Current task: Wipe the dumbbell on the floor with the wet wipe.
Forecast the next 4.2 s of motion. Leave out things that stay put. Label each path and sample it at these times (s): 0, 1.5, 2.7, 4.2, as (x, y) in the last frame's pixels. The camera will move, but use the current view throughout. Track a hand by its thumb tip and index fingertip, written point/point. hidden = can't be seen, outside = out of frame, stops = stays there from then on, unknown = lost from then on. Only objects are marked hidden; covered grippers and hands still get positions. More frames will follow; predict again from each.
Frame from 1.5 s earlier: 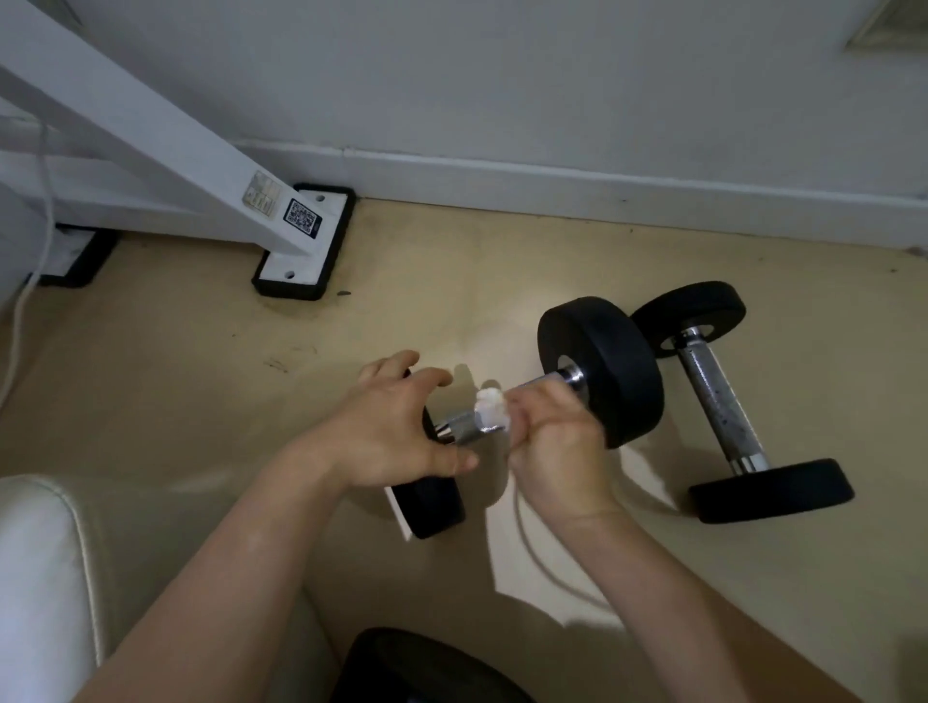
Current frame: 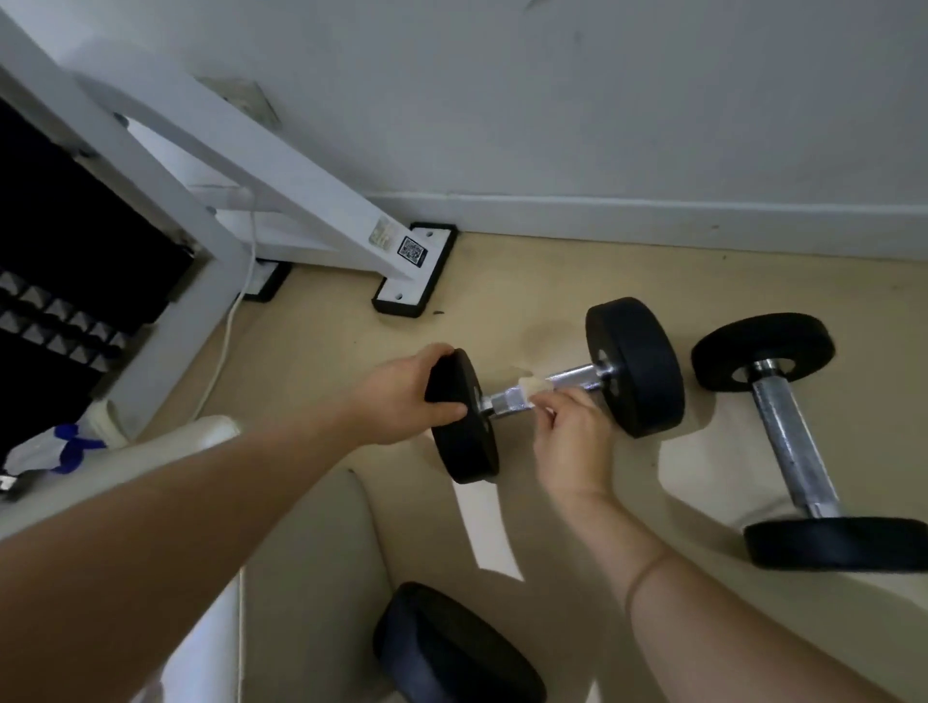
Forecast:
white wet wipe: (535, 388) (501, 389) (699, 428) (822, 618)
black dumbbell with shiny chrome handle: (548, 390) (544, 395) (562, 456) (636, 454)
small black dumbbell with speckled steel handle: (793, 442) (793, 442) (793, 442) (763, 552)
left hand: (465, 400)/(456, 347) (484, 459)/(485, 379) (490, 485)/(494, 419) (715, 675)/(765, 660)
right hand: (543, 407)/(533, 396) (523, 460)/(513, 440) (714, 439)/(680, 426) (827, 629)/(791, 633)

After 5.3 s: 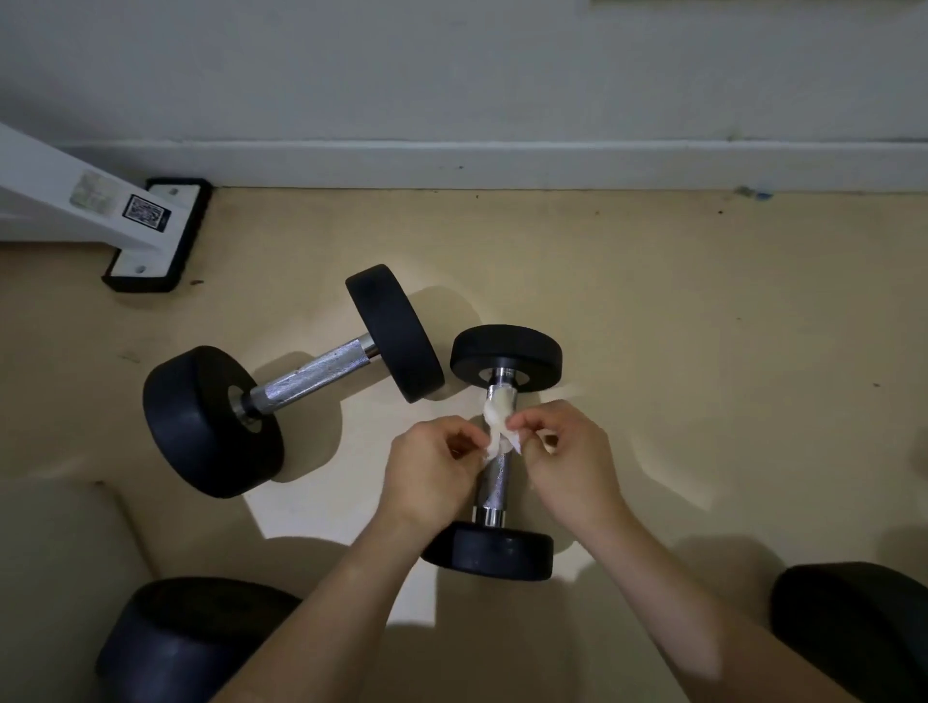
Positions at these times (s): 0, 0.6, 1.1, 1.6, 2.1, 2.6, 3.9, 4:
white wet wipe: (499, 422) (495, 402) (477, 418) (469, 428) (471, 444) (506, 411) (558, 471) (559, 448)
small black dumbbell with speckled steel handle: (494, 452) (496, 448) (488, 454) (482, 449) (477, 443) (512, 458) (564, 465) (569, 465)
left hand: (481, 449)/(492, 446) (548, 583)/(500, 522) (531, 561)/(476, 442) (479, 461)/(430, 360) (528, 585)/(451, 484) (538, 575)/(503, 495) (592, 595)/(576, 526) (596, 597)/(587, 526)
right hand: (521, 430)/(507, 429) (496, 413)/(495, 395) (498, 413)/(483, 410) (493, 416)/(478, 413) (482, 444)/(466, 443) (529, 410)/(515, 412) (570, 471)/(563, 472) (581, 437)/(565, 437)

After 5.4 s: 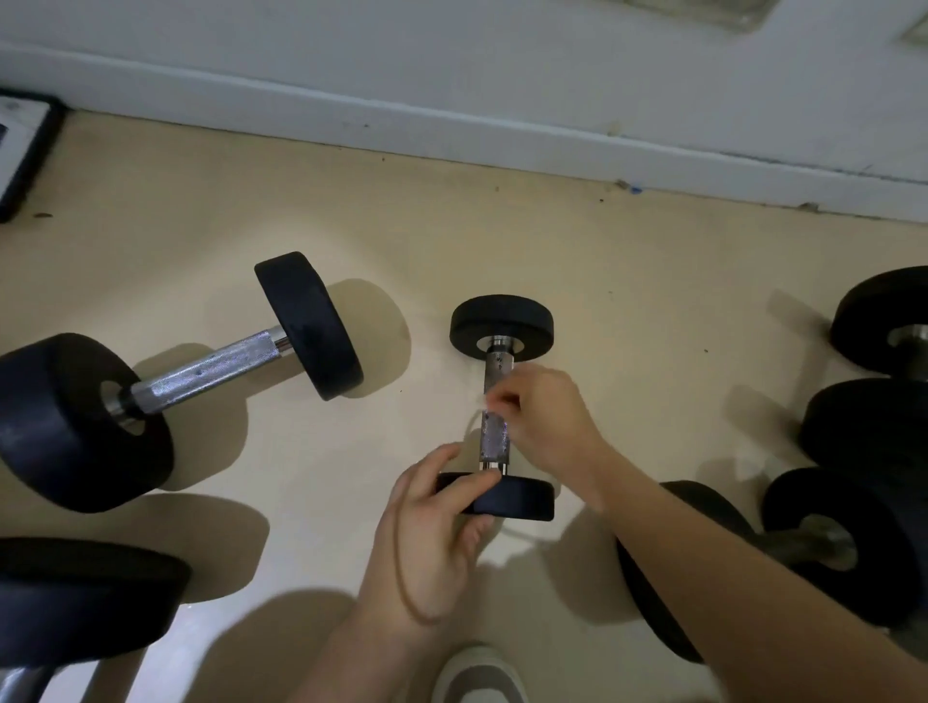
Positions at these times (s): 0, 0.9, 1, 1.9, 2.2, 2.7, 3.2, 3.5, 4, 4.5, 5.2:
white wet wipe: (480, 410) (514, 395) (506, 466) hidden hidden hidden hidden (465, 373) (660, 467) (808, 568) (874, 654)
small black dumbbell with speckled steel handle: (497, 409) (518, 413) (519, 417) (525, 436) (540, 454) (527, 440) (491, 411) (472, 391) (458, 376) stops
left hand: (484, 521)/(494, 466) (463, 488)/(504, 459) (441, 472)/(487, 461) (515, 557)/(466, 447) (542, 599)/(488, 504) (525, 559)/(474, 458) (448, 486)/(439, 407) (408, 433)/(437, 382) (709, 385)/(701, 401) (843, 550)/(822, 502) (825, 623)/(862, 635)
right hand: (504, 400)/(494, 410) (529, 395)/(517, 395) (514, 442)/(501, 446) (526, 445)/(514, 456) (538, 467)/(529, 473) (546, 436)/(534, 432) (515, 387)/(502, 384) (481, 387)/(471, 380) (683, 453)/(667, 436) (824, 577)/(813, 543) (891, 640)/outside

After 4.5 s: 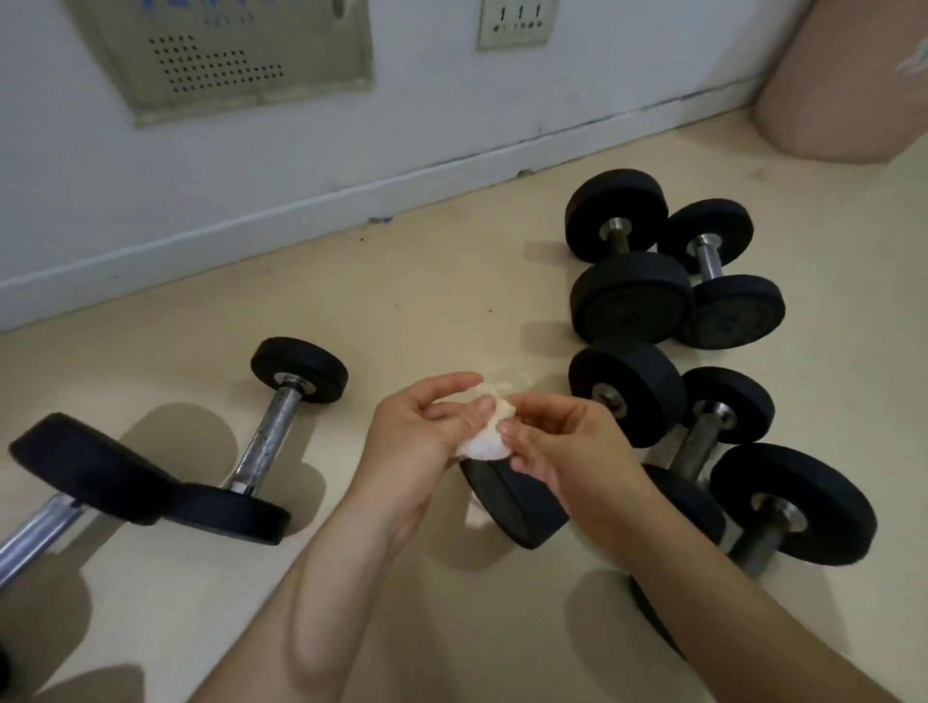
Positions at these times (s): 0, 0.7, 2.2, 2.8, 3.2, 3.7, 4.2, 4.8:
white wet wipe: (489, 428) (584, 458) (570, 392) (548, 375) (479, 460) (419, 500) (434, 485) (417, 513)
black dumbbell with dark tarnished handle: (573, 439) (573, 439) (543, 412) (528, 397) (468, 500) (444, 491) stops
left hand: (491, 403)/(483, 379) (557, 458)/(571, 450) (522, 415)/(512, 390) (481, 439)/(508, 422) (449, 591)/(476, 554) (402, 617)/(436, 555) (387, 612)/(412, 539) (437, 616)/(443, 538)
right hand: (499, 427)/(488, 409) (585, 443)/(606, 432) (579, 395)/(575, 386) (555, 377)/(551, 370) (484, 451)/(477, 454) (442, 501)/(434, 500) (433, 485)/(428, 492) (426, 521)/(416, 521)

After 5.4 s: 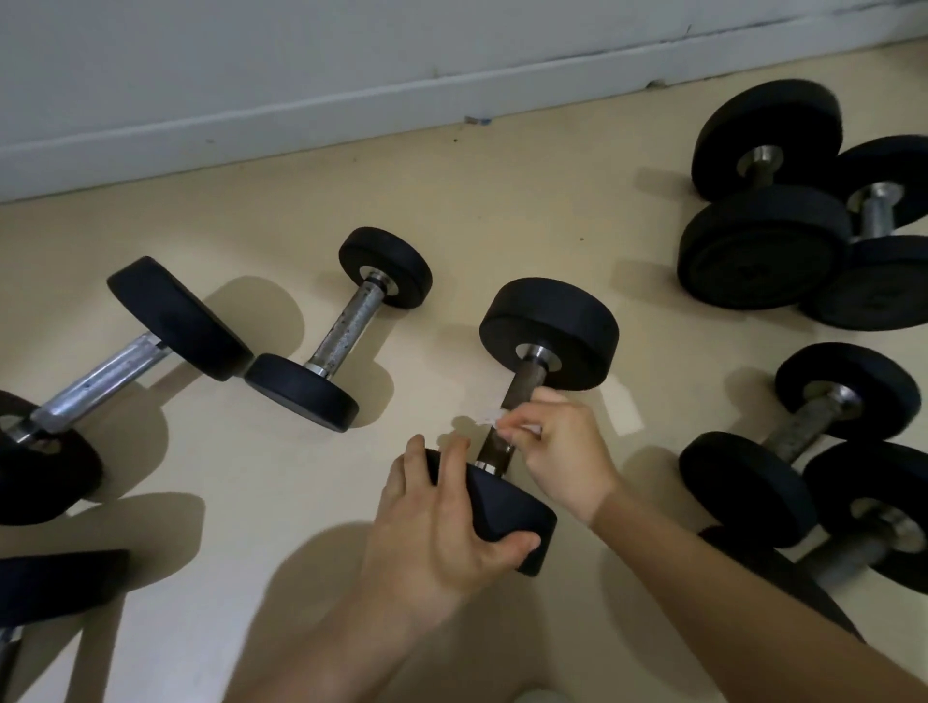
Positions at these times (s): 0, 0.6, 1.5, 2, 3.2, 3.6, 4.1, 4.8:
white wet wipe: (496, 422) (501, 436) (515, 422) (592, 394) (593, 454) (601, 467) (611, 485) (650, 493)
black dumbbell with dark tarnished handle: (513, 413) (527, 418) (545, 429) (574, 451) (617, 468) (629, 471) (644, 476) (682, 498)
left hand: (535, 528)/(466, 422) (555, 542)/(493, 429) (567, 569)/(535, 451) (539, 591)/(561, 521) (607, 639)/(611, 545) (626, 637)/(622, 537) (619, 677)/(641, 560) (687, 660)/(722, 571)
right hand: (507, 427)/(500, 429) (512, 454)/(500, 457) (526, 427)/(522, 437) (592, 411)/(582, 411) (609, 478)/(604, 486) (627, 471)/(611, 465) (628, 499)/(614, 501) (677, 499)/(662, 497)

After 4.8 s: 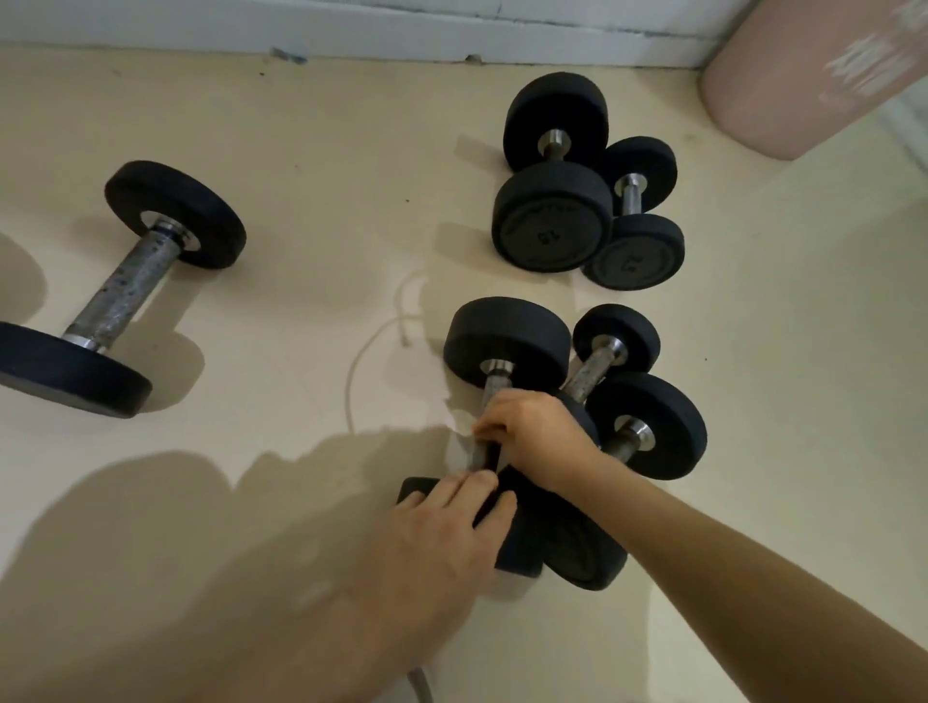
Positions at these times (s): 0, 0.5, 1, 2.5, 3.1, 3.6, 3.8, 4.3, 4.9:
white wet wipe: (467, 432) hidden hidden hidden (422, 374) (324, 427) (319, 341) (309, 297) (669, 310)
black dumbbell with dark tarnished handle: (489, 429) (463, 420) (438, 417) (413, 380) (405, 363) (351, 350) (324, 345) (255, 319) (225, 298)
left hand: (493, 564)/(518, 484) (455, 583)/(465, 492) (417, 562)/(440, 478) (401, 435)/(394, 439) (418, 488)/(399, 423) (294, 454)/(283, 391) (263, 439)/(291, 383) (209, 414)/(254, 402) (717, 232)/(678, 297)
right hand: (488, 433)/(477, 434) (460, 432)/(447, 439) (451, 392)/(443, 399) (398, 430)/(398, 430) (424, 367)/(425, 359) (324, 417)/(308, 413) (323, 336)/(315, 330) (328, 284)/(310, 300) (673, 298)/(638, 340)

